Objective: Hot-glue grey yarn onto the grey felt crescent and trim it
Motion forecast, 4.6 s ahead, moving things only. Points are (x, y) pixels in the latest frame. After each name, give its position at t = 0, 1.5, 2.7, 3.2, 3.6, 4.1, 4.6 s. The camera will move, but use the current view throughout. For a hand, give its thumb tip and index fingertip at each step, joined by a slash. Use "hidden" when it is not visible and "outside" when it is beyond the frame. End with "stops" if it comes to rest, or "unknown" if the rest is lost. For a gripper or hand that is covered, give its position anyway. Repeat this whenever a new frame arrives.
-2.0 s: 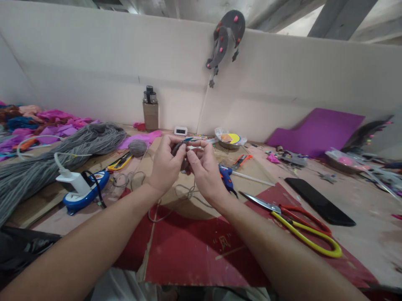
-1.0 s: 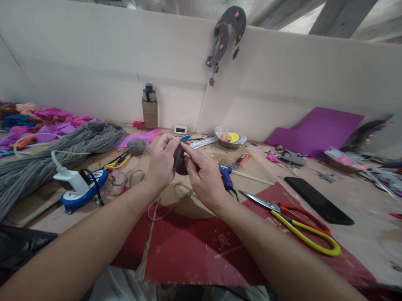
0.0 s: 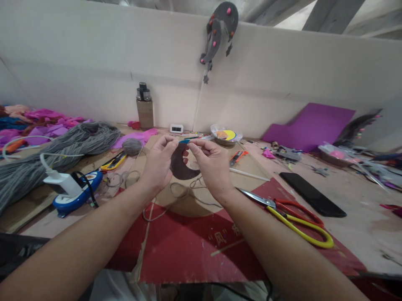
grey yarn-wrapped felt crescent: (178, 166) (181, 172) (177, 150) (178, 150) (184, 158) (178, 162) (180, 168)
left hand: (182, 140)/(176, 143) (188, 145)/(182, 149) (185, 146)/(184, 145) (186, 148)/(184, 143) (185, 143)/(182, 143) (181, 139)/(175, 147) (185, 143)/(178, 147)
right hand: (189, 144)/(187, 144) (191, 149)/(189, 151) (193, 149)/(195, 151) (193, 148)/(189, 148) (193, 150)/(186, 144) (187, 160)/(178, 144) (192, 151)/(192, 151)

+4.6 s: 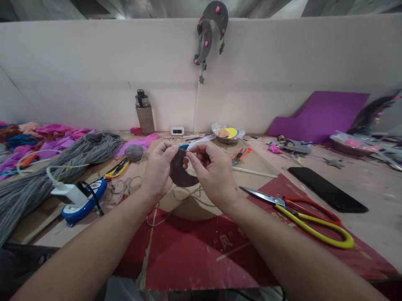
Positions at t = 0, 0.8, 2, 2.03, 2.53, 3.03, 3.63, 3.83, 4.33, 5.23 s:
grey yarn-wrapped felt crescent: (179, 171) (183, 174) (181, 174) (181, 174) (177, 172) (168, 159) (169, 163) (168, 164) (170, 163) (173, 166)
blue hot glue gun: (232, 166) (232, 166) (232, 166) (232, 166) (232, 166) (232, 166) (218, 167) (221, 164) (222, 144) (214, 150)
grey yarn strand: (190, 193) (193, 193) (197, 193) (197, 193) (194, 194) (175, 194) (182, 197) (182, 197) (183, 192) (183, 194)
left hand: (181, 146)/(175, 151) (190, 150)/(181, 154) (184, 148)/(185, 155) (184, 148)/(185, 155) (183, 146)/(178, 151) (170, 142)/(168, 146) (168, 139)/(168, 143) (169, 143)/(166, 142) (171, 141)/(166, 141) (177, 143)/(171, 146)
right hand: (189, 154)/(189, 154) (187, 153)/(186, 154) (188, 152)/(190, 156) (188, 152)/(190, 156) (187, 151)/(190, 150) (171, 178)/(172, 182) (220, 175)/(224, 175) (223, 174)/(224, 174) (214, 161)/(219, 151) (209, 166)/(211, 155)

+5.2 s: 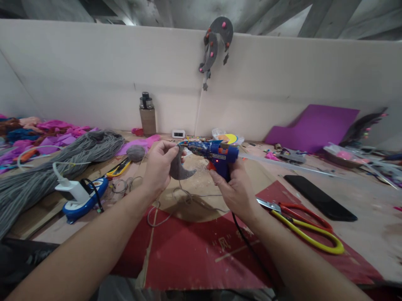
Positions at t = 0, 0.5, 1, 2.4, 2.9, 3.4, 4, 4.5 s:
grey yarn-wrapped felt crescent: (177, 167) (176, 168) (176, 168) (176, 165) (180, 171) (181, 175) (184, 176) (187, 176)
blue hot glue gun: (218, 155) (220, 155) (221, 155) (237, 177) stops
grey yarn strand: (185, 195) (185, 196) (185, 196) (187, 195) (194, 191) (195, 194) (198, 197) (199, 197)
left hand: (182, 146)/(176, 148) (181, 146)/(174, 148) (179, 146)/(173, 147) (179, 144)/(176, 144) (185, 148)/(179, 150) (188, 150)/(182, 153) (191, 152)/(189, 155) (194, 156)/(191, 155)
right hand: (211, 169)/(214, 159) (212, 169)/(215, 161) (213, 169)/(216, 159) (181, 162)/(187, 157) (192, 150)/(192, 154) (193, 154)/(195, 157) (196, 154)/(199, 159) (198, 154)/(201, 158)

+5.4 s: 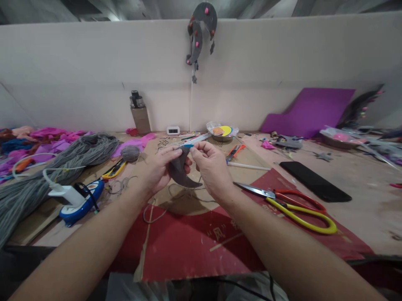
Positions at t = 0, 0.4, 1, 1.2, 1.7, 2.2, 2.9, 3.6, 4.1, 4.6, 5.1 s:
grey yarn-wrapped felt crescent: (179, 171) (181, 164) (187, 168) (188, 167) (192, 171) (186, 164) (181, 156) (177, 152) (160, 151) (160, 152) (156, 149)
blue hot glue gun: (227, 161) (227, 161) (227, 161) (227, 161) (227, 161) (227, 161) (227, 161) (227, 161) (227, 161) (217, 169) (217, 162)
grey yarn strand: (189, 191) (188, 188) (190, 194) (190, 194) (189, 193) (189, 187) (188, 187) (187, 186) (178, 192) (177, 188) (175, 189)
left hand: (183, 150)/(186, 153) (180, 145)/(182, 149) (190, 159)/(183, 154) (191, 158)/(183, 154) (191, 157)/(188, 152) (187, 153)/(186, 152) (181, 148)/(177, 147) (172, 145)/(172, 142) (152, 143)/(151, 142) (152, 142)/(150, 142) (150, 140)/(148, 139)
right hand: (190, 148)/(192, 150) (188, 151)/(191, 151) (186, 154)/(185, 154) (186, 153)/(182, 153) (185, 151)/(185, 153) (188, 151)/(184, 150) (187, 153)/(182, 151) (187, 153)/(182, 152) (177, 165)/(180, 177) (218, 159)/(225, 159) (213, 159)/(218, 155)

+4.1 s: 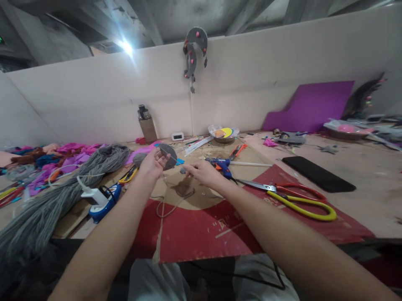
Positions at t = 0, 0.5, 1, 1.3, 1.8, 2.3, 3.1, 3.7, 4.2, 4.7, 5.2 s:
grey yarn-wrapped felt crescent: (168, 156) (167, 156) (164, 154) (166, 151) (170, 156) (173, 156) stops
blue hot glue gun: (221, 165) (218, 168) (218, 162) (209, 146) (209, 78) (196, 144) (193, 150) stops
grey yarn strand: (185, 191) (184, 188) (183, 188) (182, 188) (182, 190) (181, 183) stops
left hand: (160, 149)/(159, 148) (160, 148)/(158, 148) (158, 147)/(157, 146) (164, 146)/(162, 144) (167, 148)/(165, 148) (172, 151)/(171, 150) (174, 152)/(174, 152) stops
right hand: (183, 167)/(187, 177) (220, 159)/(227, 159) (216, 160)/(220, 156) (205, 154)/(205, 148) (203, 99)/(208, 90) (197, 153)/(196, 151) (193, 161)/(192, 155) stops

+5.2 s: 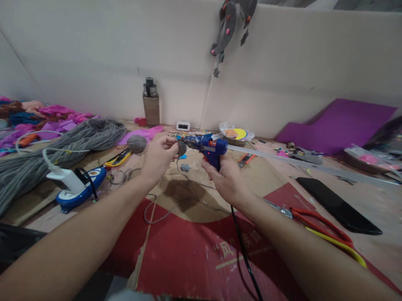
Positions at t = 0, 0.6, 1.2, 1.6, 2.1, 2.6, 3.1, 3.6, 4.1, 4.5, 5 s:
grey yarn-wrapped felt crescent: (181, 148) (181, 148) (181, 148) (180, 147) (180, 146) (181, 145) (194, 150) (195, 153) (196, 155) (199, 159) (199, 160)
blue hot glue gun: (212, 149) (213, 149) (214, 148) (214, 148) (218, 144) (229, 165) stops
grey yarn strand: (183, 181) (184, 181) (184, 181) (184, 181) (184, 183) (184, 185) (191, 184) (196, 181) (198, 181) stops
left hand: (181, 143)/(180, 144) (181, 143)/(180, 144) (180, 142)/(179, 143) (179, 141)/(179, 142) (179, 139)/(177, 140) (180, 142)/(180, 141) (191, 149)/(193, 149) (198, 149)/(195, 148) (199, 147)/(195, 148) (201, 149)/(196, 150) (202, 151)/(199, 152)
right hand: (203, 160)/(200, 151) (203, 160)/(200, 151) (203, 160)/(202, 151) (204, 159)/(203, 153) (208, 156)/(210, 156) (224, 152)/(230, 161) (194, 151)/(198, 152) (202, 148)/(203, 151) (202, 147)/(201, 146) (203, 148)/(202, 150) (203, 152)/(205, 155)

